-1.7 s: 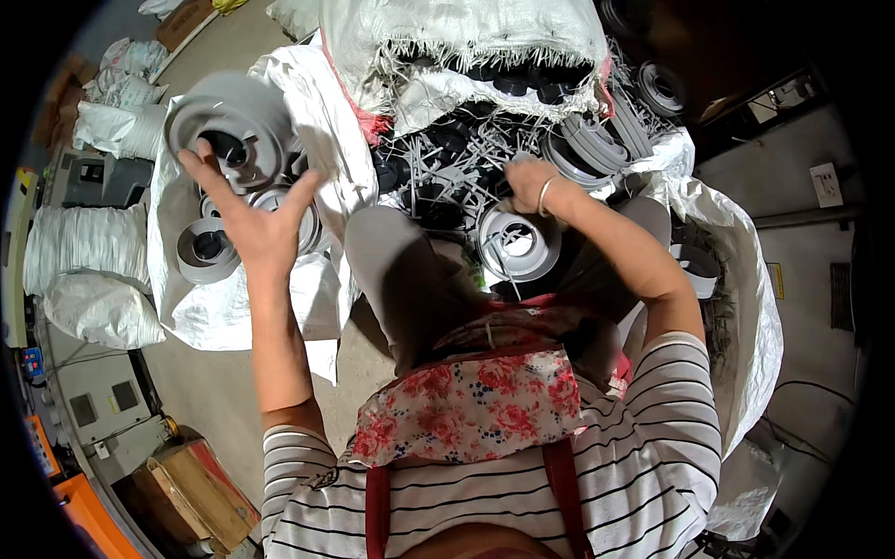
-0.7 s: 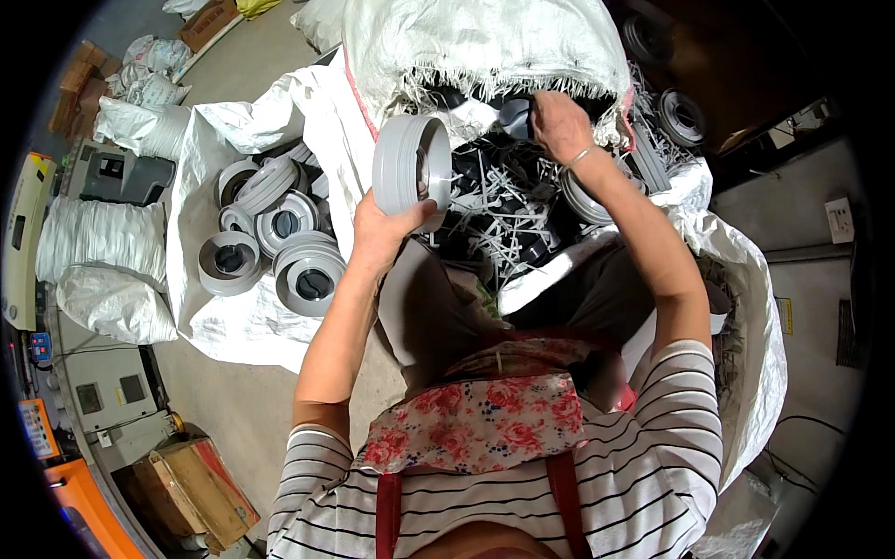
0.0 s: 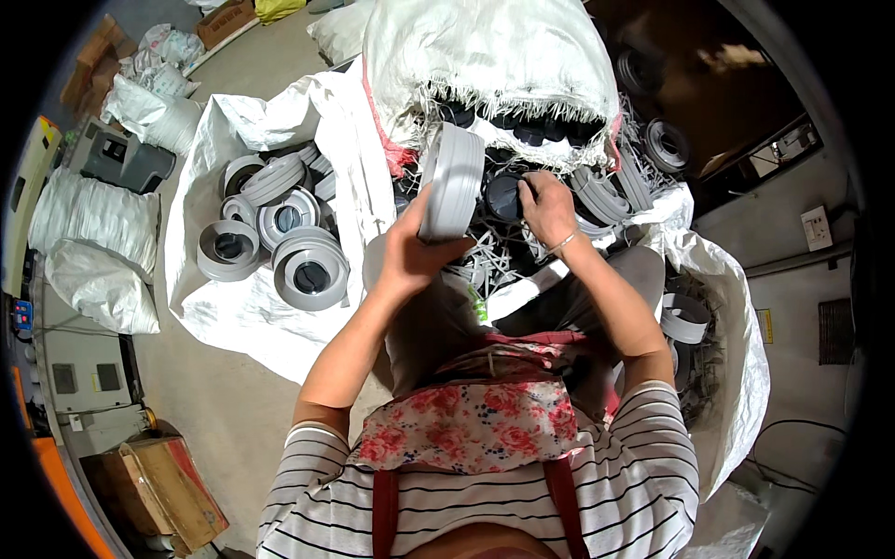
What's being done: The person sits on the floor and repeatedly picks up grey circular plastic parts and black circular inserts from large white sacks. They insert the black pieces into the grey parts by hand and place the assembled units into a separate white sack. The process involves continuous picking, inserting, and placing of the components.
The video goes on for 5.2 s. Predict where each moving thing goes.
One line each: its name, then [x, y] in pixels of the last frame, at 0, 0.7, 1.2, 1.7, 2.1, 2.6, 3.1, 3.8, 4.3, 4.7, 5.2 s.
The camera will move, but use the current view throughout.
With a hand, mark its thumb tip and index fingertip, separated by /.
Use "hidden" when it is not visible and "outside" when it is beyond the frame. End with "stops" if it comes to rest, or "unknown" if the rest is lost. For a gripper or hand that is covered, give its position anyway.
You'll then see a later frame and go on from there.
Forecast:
grey plastic ring: [452, 182] [514, 221] [734, 267] [730, 325] [725, 360] [713, 368] [702, 377] stops
grey plastic ring with black insert: [228, 250] [228, 250] [230, 253] [208, 248] [235, 217] [273, 210] [299, 196] [307, 195] [286, 187] [267, 289] [267, 289]
left hand: [468, 246]/[441, 185] [311, 228]/[279, 221] [233, 256]/[231, 270] [219, 269]/[205, 258] [250, 216]/[217, 223] [306, 233]/[281, 239] [304, 211]/[274, 210] [333, 231]/[291, 209] [342, 204]/[309, 185] [255, 232]/[244, 223] [239, 221]/[234, 220]
right hand: [518, 186]/[522, 178] [511, 238]/[514, 222] [705, 278]/[720, 271] [712, 334]/[722, 347] [716, 362]/[727, 367] [688, 302]/[695, 291] [634, 385]/[649, 376] [642, 351]/[649, 342] [623, 297]/[629, 292] [635, 332]/[633, 325] [618, 352]/[612, 350]

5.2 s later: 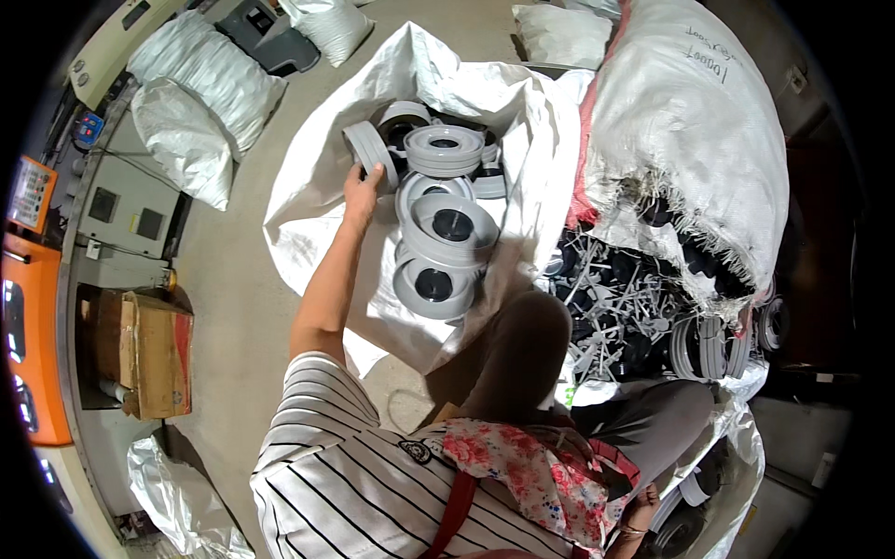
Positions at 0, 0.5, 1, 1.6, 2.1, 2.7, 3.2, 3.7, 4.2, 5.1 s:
grey plastic ring with black insert: [369, 154] [375, 176] [377, 184] hidden hidden hidden hidden hidden hidden hidden
open white woven sack: [420, 196] [420, 196] [414, 206] [355, 213] [379, 241] [428, 244] stops
grey plastic ring: [691, 348] [691, 348] [691, 348] [691, 348] [691, 348] [692, 339] [701, 333] [619, 310] [606, 298] [615, 350]
black round insert: hidden hidden hidden hidden hidden hidden hidden hidden [691, 272] [627, 361]
left hand: [382, 167]/[374, 161] [344, 188]/[365, 173] [335, 282]/[290, 281] [171, 270]/[178, 263] [212, 281]/[219, 279] [313, 255]/[258, 243] [629, 368]/[648, 309] [595, 296]/[604, 288] [587, 291]/[589, 287] [607, 334]/[607, 333]
right hand: [643, 484]/[640, 479] [639, 491]/[634, 489] [654, 361]/[658, 362] [450, 243]/[467, 219] [478, 338]/[490, 323] [693, 342]/[719, 325] [707, 373]/[730, 332] [674, 256]/[675, 244] [690, 272]/[691, 273] [618, 379]/[626, 336]

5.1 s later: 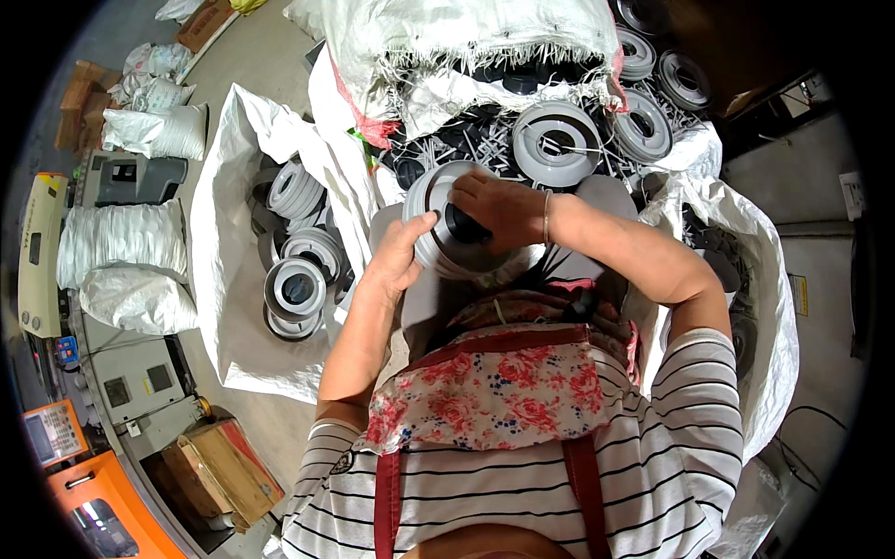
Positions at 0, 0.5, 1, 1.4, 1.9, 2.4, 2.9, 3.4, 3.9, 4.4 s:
grey plastic ring: [450, 219] [440, 207] [385, 195] [260, 218] [260, 218] [260, 218] [260, 218] [260, 218] [260, 218] hidden
black round insert: [466, 221] [461, 204] [401, 196] [260, 221] [260, 221] [260, 221] [260, 221] [260, 221] [260, 221] hidden
grey plastic ring: [557, 143] [557, 143] [557, 143] [488, 142] [415, 180] [438, 198] [443, 209] [450, 203] [329, 184] [271, 222]
black round insert: hidden hidden hidden hidden hidden [467, 185] [462, 209] [475, 200] hidden hidden
grey plastic ring: [640, 126] [640, 126] [640, 126] [640, 126] [640, 126] [640, 126] [640, 126] [640, 126] [640, 126] [590, 145]
left hand: [428, 213]/[446, 209] [439, 227]/[443, 211] [402, 234]/[384, 216] [403, 214]/[366, 178] [444, 206]/[428, 182] [425, 199]/[443, 191] [427, 225]/[444, 214] [454, 226]/[465, 216] [369, 214]/[313, 201] [432, 220]/[428, 199]
right hand: [486, 240]/[458, 200] [454, 226]/[451, 194] [472, 197]/[483, 194] [525, 125]/[521, 115] [532, 96]/[534, 84] [489, 166]/[474, 158] [469, 240]/[454, 184] [471, 224]/[466, 188] [554, 145]/[562, 137] [580, 135]/[595, 139]

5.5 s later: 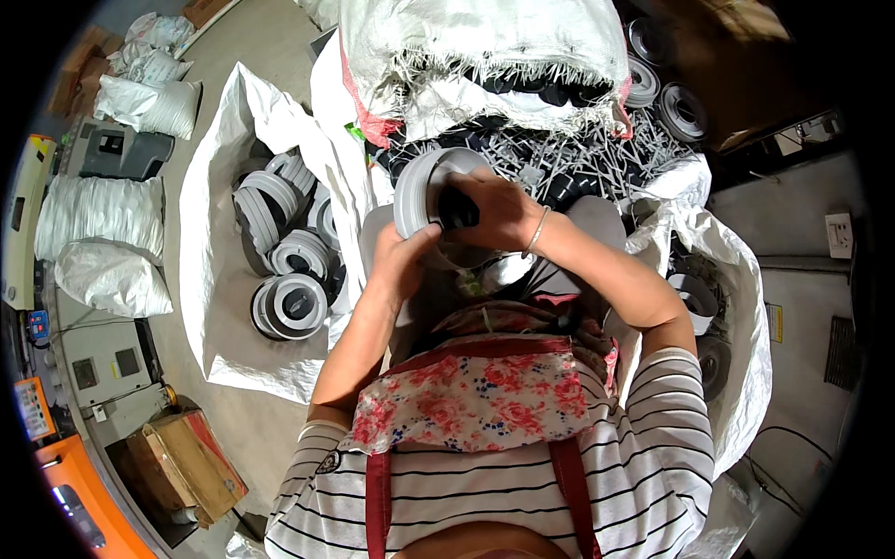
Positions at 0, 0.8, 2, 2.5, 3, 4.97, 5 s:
grey plastic ring: [639, 81] [639, 81] [639, 81] [607, 161] [494, 239] hidden hidden
grey plastic ring: [650, 39] [650, 39] [650, 39] [628, 102] [538, 179] hidden hidden
grey plastic ring: [681, 112] [681, 112] [681, 112] [681, 106] [670, 98] hidden hidden
left hand: [433, 226]/[441, 215] [441, 233]/[434, 209] [413, 69]/[431, 30] [390, 68]/[416, 23] [397, 72]/[415, 25] [233, 238]/[252, 236] [220, 250]/[246, 248]
right hand: [457, 234]/[451, 182] [449, 215]/[452, 218] [635, 84]/[665, 76] [620, 147]/[628, 129] [628, 25]/[641, 41] [392, 186]/[406, 159] [367, 189]/[383, 157]

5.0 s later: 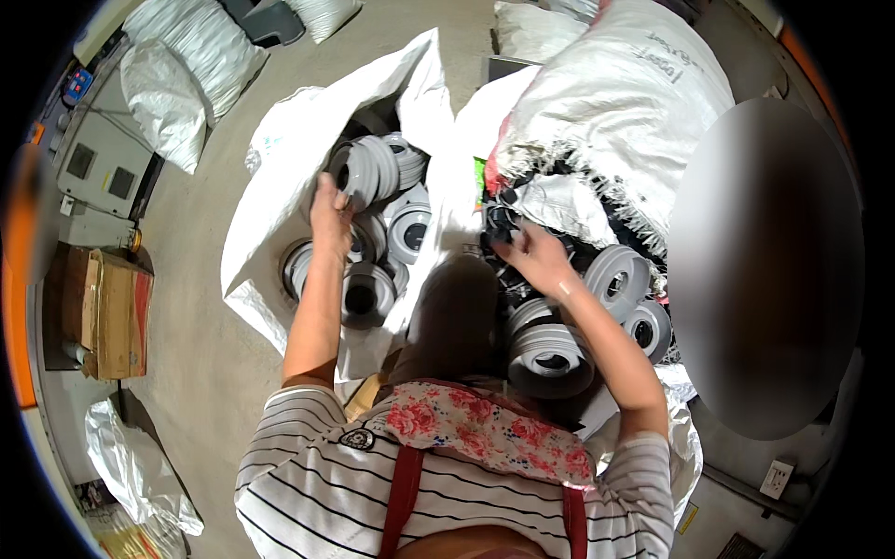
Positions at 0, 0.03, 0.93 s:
open white woven sack: [350, 217] [350, 217] [274, 118]
left hand: [326, 177]/[336, 185] [305, 177]/[321, 189] [117, 60]/[124, 67]
right hand: [500, 251]/[519, 233] [476, 234]/[501, 216] [494, 43]/[503, 45]

